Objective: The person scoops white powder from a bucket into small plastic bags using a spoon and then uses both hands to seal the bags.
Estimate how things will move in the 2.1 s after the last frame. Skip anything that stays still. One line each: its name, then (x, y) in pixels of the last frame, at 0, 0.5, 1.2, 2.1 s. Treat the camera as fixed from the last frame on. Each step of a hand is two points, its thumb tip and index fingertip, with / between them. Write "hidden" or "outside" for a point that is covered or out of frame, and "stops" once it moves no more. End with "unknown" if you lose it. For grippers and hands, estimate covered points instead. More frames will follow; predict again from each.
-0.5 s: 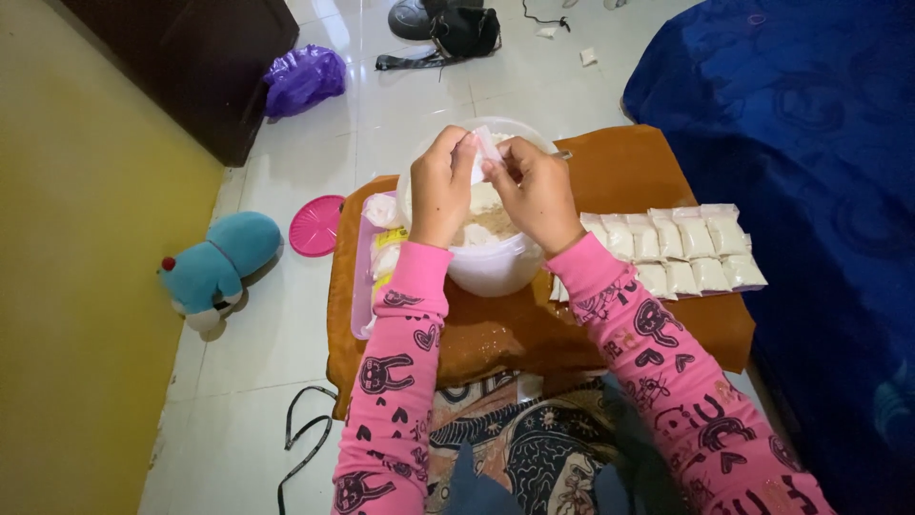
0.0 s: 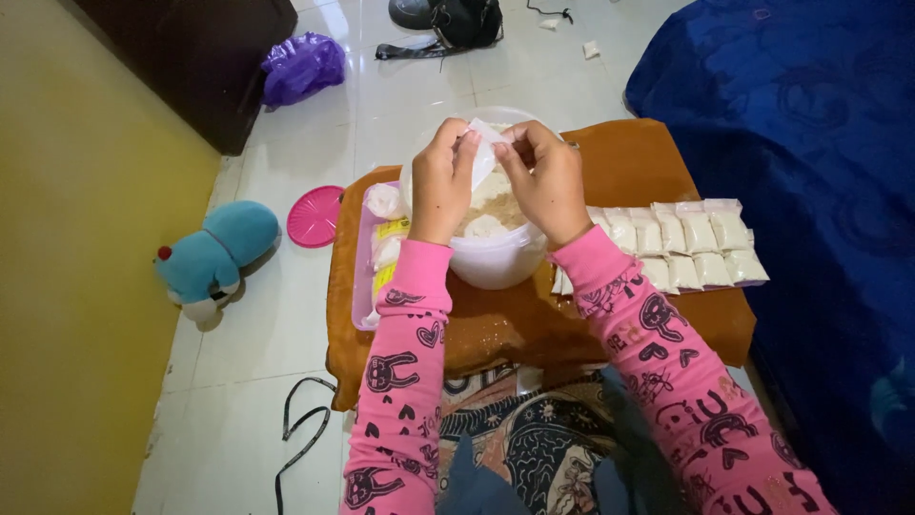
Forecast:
small clear plastic zip bag: (483, 149) (481, 154) (483, 167) (486, 170)
left hand: (470, 133)/(475, 138) (466, 139)/(475, 145) (475, 148)/(482, 156) (494, 160)/(486, 167)
right hand: (503, 147)/(505, 145) (494, 155)/(498, 145) (491, 162)/(495, 157) (493, 170)/(506, 146)

